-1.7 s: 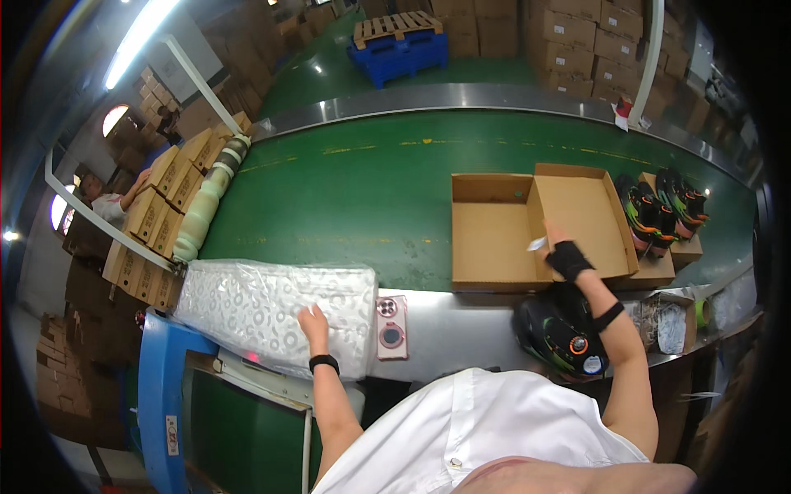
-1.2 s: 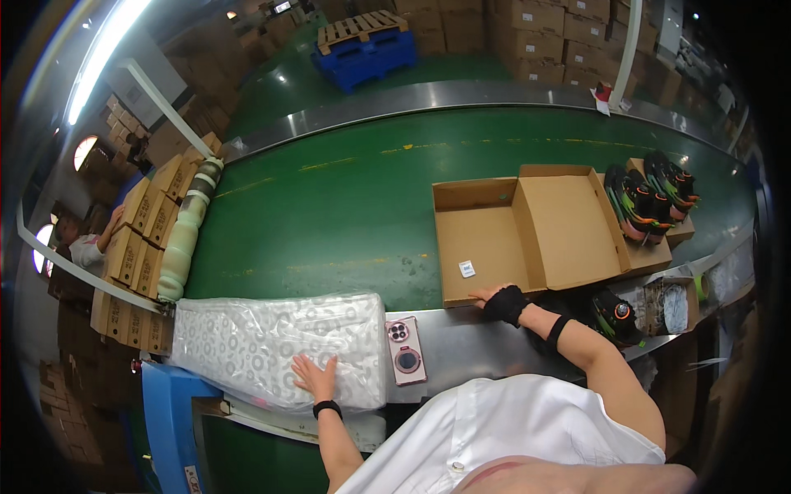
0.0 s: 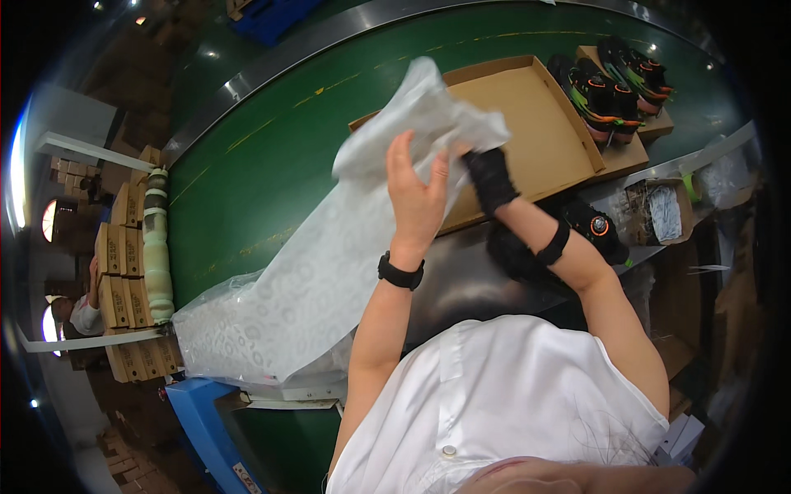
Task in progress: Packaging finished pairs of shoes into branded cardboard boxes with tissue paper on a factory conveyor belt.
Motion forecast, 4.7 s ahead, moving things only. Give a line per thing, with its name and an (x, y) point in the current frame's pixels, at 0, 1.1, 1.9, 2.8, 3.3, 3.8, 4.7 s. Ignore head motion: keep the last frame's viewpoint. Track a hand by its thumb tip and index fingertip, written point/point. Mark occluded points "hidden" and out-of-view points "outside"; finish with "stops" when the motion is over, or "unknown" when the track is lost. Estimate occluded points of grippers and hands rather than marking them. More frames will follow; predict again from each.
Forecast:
brown branded shoe box: (513, 142) (513, 142) (513, 142) (513, 142) (513, 142) (513, 142) (430, 162)
patterned tissue paper sheet: (358, 228) (516, 132) (500, 123) (442, 144) (454, 145) (448, 150) (448, 150)
black and green sneaker: (519, 257) (541, 256) (390, 155) hidden hidden hidden hidden
black and green sneaker: (591, 231) (591, 231) (591, 231) (591, 231) (591, 231) (572, 251) (380, 168)
left hand: (435, 158)/(413, 139) (356, 215)/(360, 211) (343, 218)/(345, 216) (378, 194)/(380, 186) (412, 220)/(406, 200) (452, 245)/(440, 203) (380, 167)/(396, 169)
right hand: (458, 144)/(460, 134) (567, 285)/(583, 257) (431, 152)/(432, 131) (386, 201)/(397, 185) (605, 220)/(625, 211) (569, 253)/(592, 207) (484, 233)/(479, 230)

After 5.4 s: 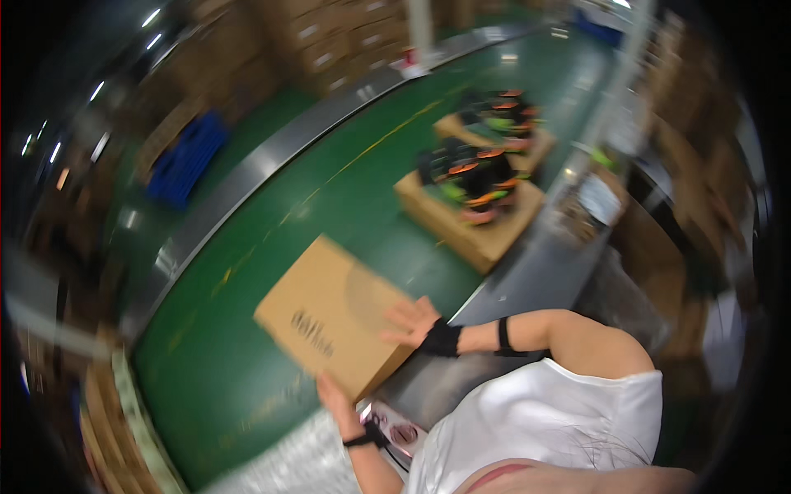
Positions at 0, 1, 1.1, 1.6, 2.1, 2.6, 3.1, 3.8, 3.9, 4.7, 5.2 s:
brown branded shoe box: (340, 315) (313, 399) (310, 446) hidden hidden hidden hidden hidden hidden hidden hidden
left hand: (328, 368)/(329, 364) (344, 493)/(337, 472) outside outside (485, 416)/(469, 420) (389, 464)/(374, 473) (345, 453)/(326, 462) (354, 456)/(335, 462) unknown
right hand: (409, 334)/(388, 329) (429, 325)/(407, 307) (437, 330)/(418, 310) (446, 334)/(436, 320) (443, 335)/(434, 321) (444, 326)/(437, 317) (444, 307)/(442, 296) (452, 303)/(451, 294) stops

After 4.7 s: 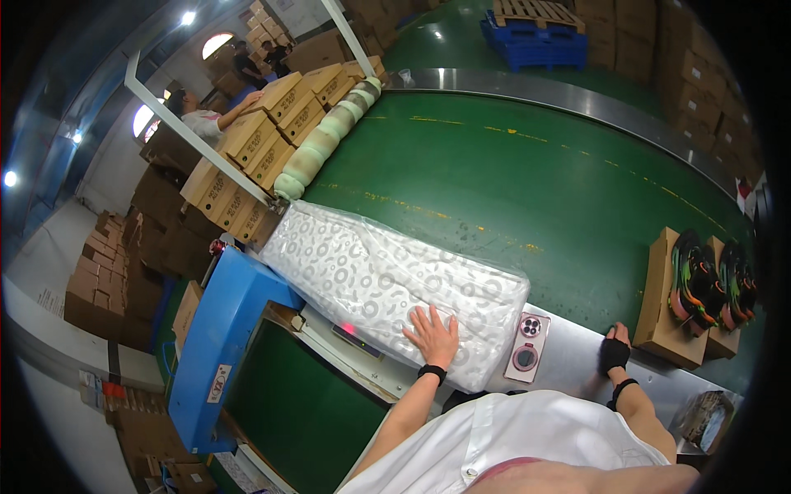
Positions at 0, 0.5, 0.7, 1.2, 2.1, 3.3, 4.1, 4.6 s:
brown branded shoe box: (670, 309) (670, 309) (670, 309) (670, 309) (670, 309) (679, 289) (649, 255) (718, 306)
patterned tissue paper sheet: hidden hidden hidden hidden (578, 269) (527, 305) (510, 288) (606, 307)
black and green sneaker: (686, 284) (686, 284) (686, 284) (686, 284) (642, 312) (576, 404) stops
black and green sneaker: (707, 284) (707, 284) (707, 284) (707, 284) (672, 287) (592, 364) stops
right hand: (614, 330)/(618, 324) (614, 331)/(618, 325) (613, 333)/(617, 327) (601, 323)/(602, 322) (650, 340)/(660, 319) (633, 314)/(638, 299) (660, 311)/(656, 306) (694, 367)/(686, 358)

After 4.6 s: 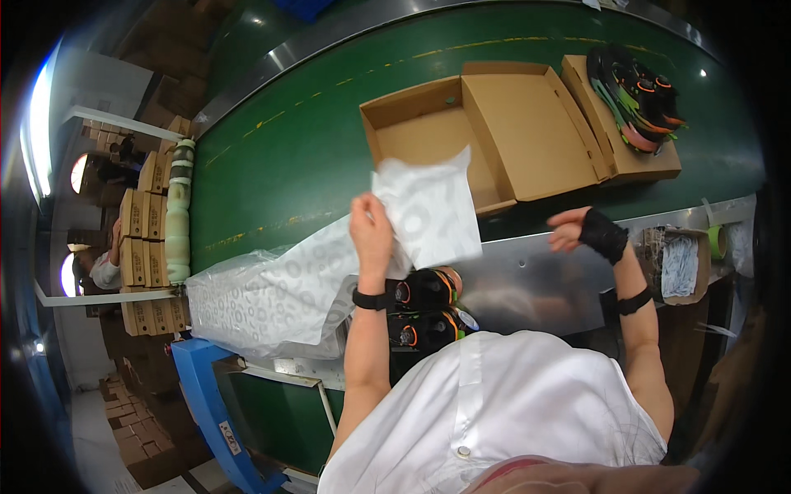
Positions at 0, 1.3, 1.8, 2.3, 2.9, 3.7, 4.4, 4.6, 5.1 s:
brown branded shoe box: (482, 138) (482, 138) (482, 138) (482, 138) (482, 138) (482, 138) (482, 138) (482, 138) (405, 150)
patterned tissue paper sheet: (346, 253) (449, 150) (384, 138) (418, 141) (364, 170) (392, 147) (367, 138) stops
black and green sneaker: (423, 331) (396, 327) (346, 237) (554, 146) (378, 143) hidden hidden hidden hidden
black and green sneaker: (420, 290) (420, 290) (420, 290) (420, 290) (420, 290) (407, 288) (316, 243) (311, 204) (369, 189)
left hand: (381, 201)/(381, 203) (322, 203)/(321, 199) (309, 203)/(307, 214) (304, 208)/(310, 213) (272, 199)/(279, 209) (394, 213)/(378, 183) (325, 260)/(309, 237) (289, 211)/(309, 199) (351, 196)/(361, 197)
right hand: (561, 230)/(551, 220) (447, 339)/(448, 337) (412, 292)/(430, 275) (589, 147)/(572, 126) (397, 170)/(397, 157) (451, 306)/(450, 285) (338, 223)/(323, 202) (377, 244)/(373, 229) (432, 200)/(434, 199)

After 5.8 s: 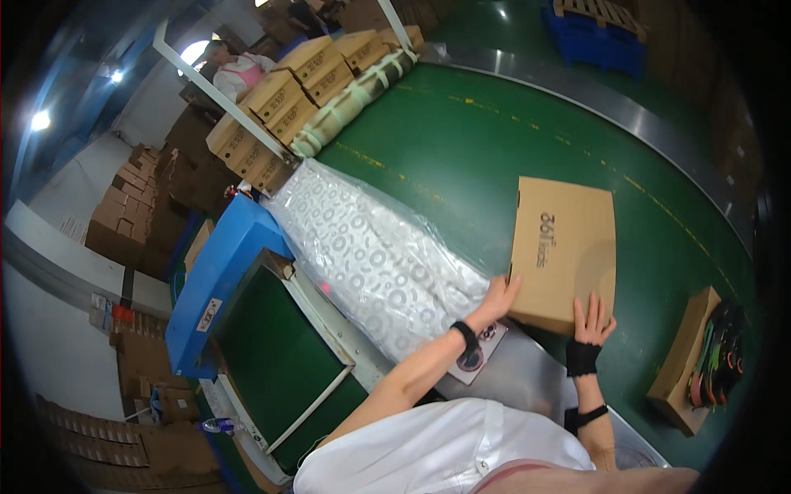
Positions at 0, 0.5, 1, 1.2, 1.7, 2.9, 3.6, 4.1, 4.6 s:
brown branded shoe box: (562, 253) (565, 261) (325, 283) (287, 322) (174, 258) stops
left hand: (520, 276)/(513, 281) (514, 269)/(531, 274) (301, 347)/(319, 331) (312, 343)/(333, 337) (427, 300)/(412, 281) (426, 303)/(412, 285) (431, 300)/(414, 280) (406, 279)/(393, 265) (414, 296)/(396, 282)
right hand: (589, 323)/(579, 299) (606, 323)/(599, 298) (580, 368)/(602, 353) (580, 379)/(593, 372) (581, 384)/(593, 375) (584, 384)/(595, 379) (581, 389)/(593, 382) (572, 377)/(581, 373) (570, 386)/(582, 381)

